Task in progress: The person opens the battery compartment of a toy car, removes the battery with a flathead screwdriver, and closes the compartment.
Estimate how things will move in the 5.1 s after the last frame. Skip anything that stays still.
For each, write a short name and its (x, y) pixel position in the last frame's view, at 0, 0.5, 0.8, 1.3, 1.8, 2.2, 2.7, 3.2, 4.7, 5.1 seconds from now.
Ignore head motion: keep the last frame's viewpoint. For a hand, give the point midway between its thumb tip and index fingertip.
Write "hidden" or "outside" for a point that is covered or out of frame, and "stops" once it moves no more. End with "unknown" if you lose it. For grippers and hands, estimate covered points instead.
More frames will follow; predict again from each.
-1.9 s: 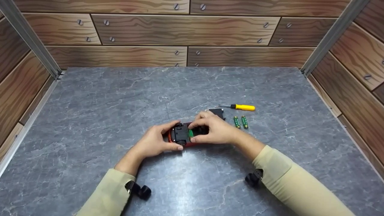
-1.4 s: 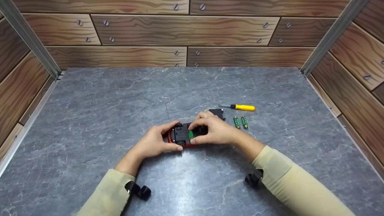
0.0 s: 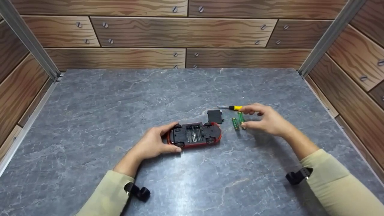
green battery: (241, 118) (249, 119) (251, 119) stops
right hand: (244, 121) (252, 121) (254, 122) (254, 125) (254, 125) (254, 125) (254, 125) (255, 124) (224, 116) (223, 118)

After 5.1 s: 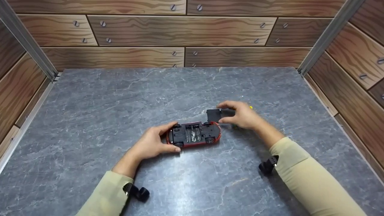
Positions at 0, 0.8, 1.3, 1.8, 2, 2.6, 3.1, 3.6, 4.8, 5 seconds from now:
black battery cover: (214, 115) (214, 115) (214, 116) (214, 116) (215, 115) (217, 108) (211, 113) (201, 124) (194, 132) (194, 132)
right hand: (222, 117) (221, 119) (222, 120) (222, 120) (222, 119) (225, 113) (219, 117) (209, 127) (203, 134) (203, 134)

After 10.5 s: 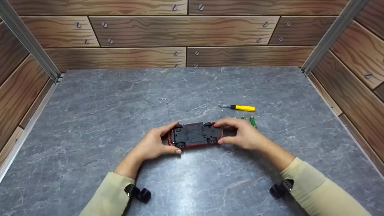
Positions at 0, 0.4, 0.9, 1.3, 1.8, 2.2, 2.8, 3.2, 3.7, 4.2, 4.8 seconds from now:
red toy car: (195, 135) (195, 135) (195, 134) (195, 130) (198, 126) stops
black battery cover: (194, 134) (194, 133) (194, 132) (195, 128) (197, 122) hidden hidden hidden hidden hidden hidden
left hand: (186, 138) (183, 138) (180, 137) (181, 133) (181, 129) (181, 128) (179, 122) (179, 121) (181, 123) stops
right hand: (221, 137) (222, 136) (221, 134) (225, 130) (229, 126) (229, 125) (227, 122) (226, 121) (225, 124) (224, 124) (222, 123)

